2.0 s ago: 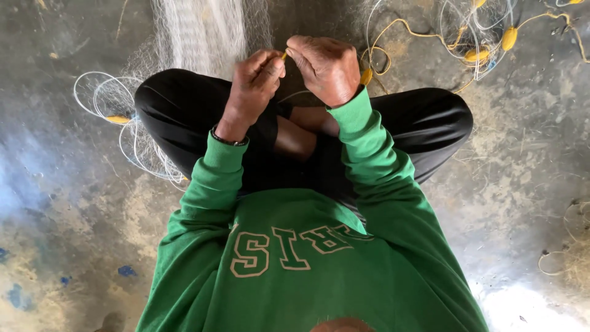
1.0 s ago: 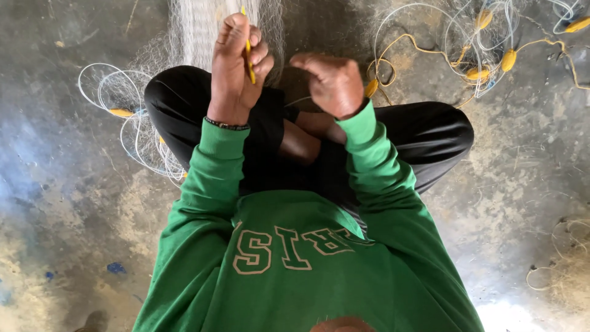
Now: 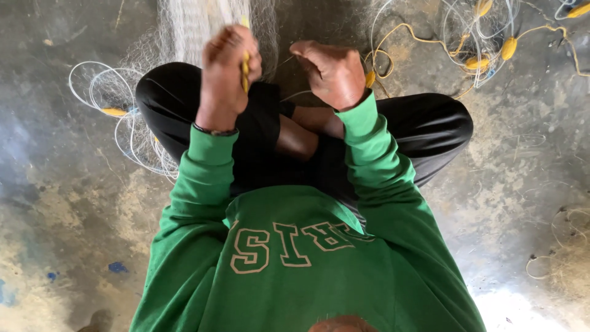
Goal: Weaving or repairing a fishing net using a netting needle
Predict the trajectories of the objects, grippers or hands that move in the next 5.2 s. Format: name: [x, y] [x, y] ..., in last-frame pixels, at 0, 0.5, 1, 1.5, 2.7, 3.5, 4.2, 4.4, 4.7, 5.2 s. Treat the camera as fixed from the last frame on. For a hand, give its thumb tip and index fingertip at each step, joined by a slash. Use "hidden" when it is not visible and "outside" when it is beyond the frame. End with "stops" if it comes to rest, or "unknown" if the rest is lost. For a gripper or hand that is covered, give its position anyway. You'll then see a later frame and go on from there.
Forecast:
yellow netting needle: [245, 60] [291, 71] [257, 59] [267, 68] [284, 69] [236, 41] [232, 41] [243, 52] [276, 74] [284, 68]
white mesh fishing net: [205, 28] [217, 32] [215, 29] [215, 29] [219, 33] [201, 29] [198, 30] [199, 29] [216, 32] [217, 31]
left hand: [253, 41]/[250, 48] [293, 73]/[292, 75] [255, 39]/[253, 72] [272, 65]/[257, 83] [283, 67]/[289, 67] [217, 12]/[233, 29] [212, 23]/[219, 26] [230, 24]/[238, 34] [284, 61]/[285, 71] [288, 71]/[292, 80]
right hand: [299, 52]/[294, 49] [301, 52]/[297, 44] [285, 72]/[280, 64] [325, 46]/[321, 45] [296, 55]/[295, 49] [280, 92]/[268, 86] [276, 92]/[267, 88] [309, 66]/[281, 69] [292, 59]/[291, 43] [297, 53]/[298, 49]

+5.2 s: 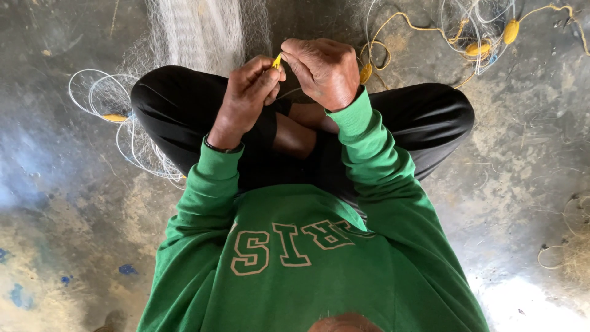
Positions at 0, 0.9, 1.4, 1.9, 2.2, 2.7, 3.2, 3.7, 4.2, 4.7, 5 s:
yellow netting needle: [274, 67] [227, 41] [270, 61] [273, 65] [243, 59] [246, 57] [270, 70] [242, 68] [224, 54] [269, 68] [271, 64]
white mesh fishing net: [203, 33] [187, 30] [200, 35] [201, 34] [196, 33] [192, 34] [205, 30] [200, 30] [183, 32] [201, 34] [200, 34]
left hand: [277, 70]/[282, 79] [197, 13]/[217, 24] [268, 56]/[274, 76] [278, 66]/[279, 76] [237, 32]/[242, 59] [241, 32]/[244, 46] [278, 74]/[274, 73] [243, 48]/[245, 72] [205, 25]/[216, 32] [268, 72]/[274, 73] [272, 67]/[277, 74]
right hand: [285, 51]/[286, 47] [276, 86]/[264, 87] [280, 54]/[277, 38] [281, 52]/[282, 49] [279, 67]/[275, 82] [268, 66]/[271, 66] [282, 47]/[288, 54] [271, 76]/[267, 76] [293, 70]/[265, 74] [278, 56]/[278, 50] [279, 53]/[279, 47]

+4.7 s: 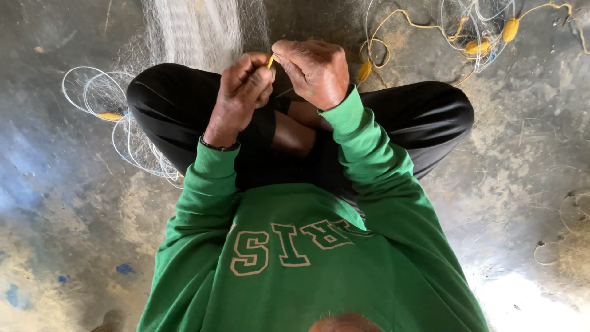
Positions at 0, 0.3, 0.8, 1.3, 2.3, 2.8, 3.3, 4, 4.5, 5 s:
yellow netting needle: [268, 66] [270, 62] [217, 50] [257, 72] [218, 39] [236, 58] [196, 42] [276, 64] [250, 61] [220, 48]
white mesh fishing net: [199, 32] [198, 32] [180, 29] [198, 32] [180, 20] [187, 28] [189, 27] [199, 34] [195, 34] [179, 34]
left hand: [268, 71]/[273, 72] [272, 65]/[276, 73] [192, 21]/[207, 35] [261, 57]/[264, 59] [192, 6]/[209, 21] [239, 36]/[232, 43] [179, 22]/[176, 30] [273, 62]/[282, 66] [248, 43]/[249, 65] [202, 22]/[210, 31]
right hand: [277, 54]/[277, 48] [278, 51]/[279, 45] [262, 94]/[252, 93] [277, 51]/[276, 53] [268, 87]/[261, 92] [288, 48]/[284, 52] [272, 109]/[249, 108] [286, 51]/[280, 46] [280, 61]/[273, 64] [285, 56]/[274, 58]

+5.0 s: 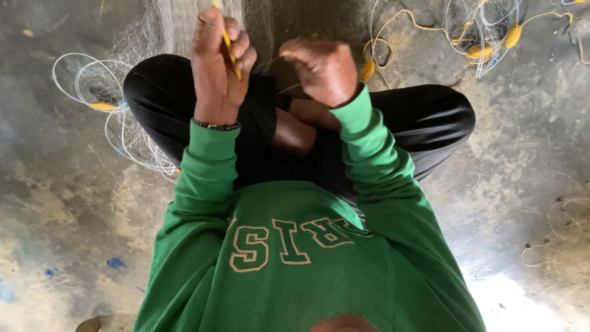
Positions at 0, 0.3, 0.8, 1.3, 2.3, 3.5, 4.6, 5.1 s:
yellow netting needle: [228, 41] [264, 61] [284, 61] [228, 34] [282, 61] [223, 39] [242, 51] [287, 62]
white mesh fishing net: [186, 26] [200, 28] [204, 27] [186, 27] [206, 30] [190, 27] [192, 27] [209, 27]
left hand: [211, 14]/[218, 24] [269, 48]/[273, 55] [283, 57]/[283, 79] [202, 2]/[217, 18] [282, 61]/[290, 61] [210, 15]/[207, 24] [246, 25]/[243, 37] [287, 59]/[290, 66]
right hand: [293, 53]/[282, 55] [297, 43]/[297, 43] [303, 39]/[303, 40] [266, 78]/[256, 77] [293, 43]/[295, 50] [276, 76]/[269, 86] [309, 60]/[286, 69] [295, 48]/[298, 44]

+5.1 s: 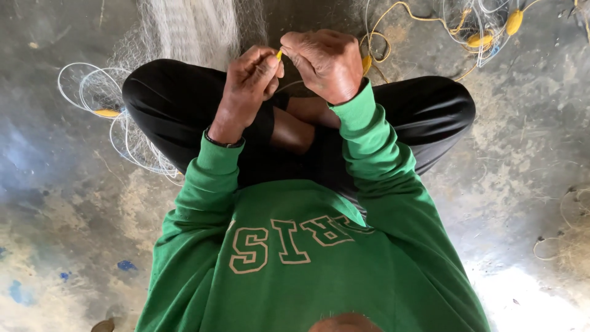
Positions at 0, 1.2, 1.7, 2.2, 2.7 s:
yellow netting needle: [277, 61] [240, 50] [273, 60] [224, 40] [243, 49]
white mesh fishing net: [197, 30] [186, 25] [194, 25] [182, 19] [188, 17]
left hand: [276, 58]/[281, 65] [235, 34]/[250, 43] [278, 65]/[282, 61] [205, 9]/[222, 27] [247, 37]/[250, 40]
right hand: [283, 47]/[286, 43] [289, 46]/[286, 55] [284, 45]/[287, 50] [264, 81]/[250, 77] [278, 45]/[275, 41]

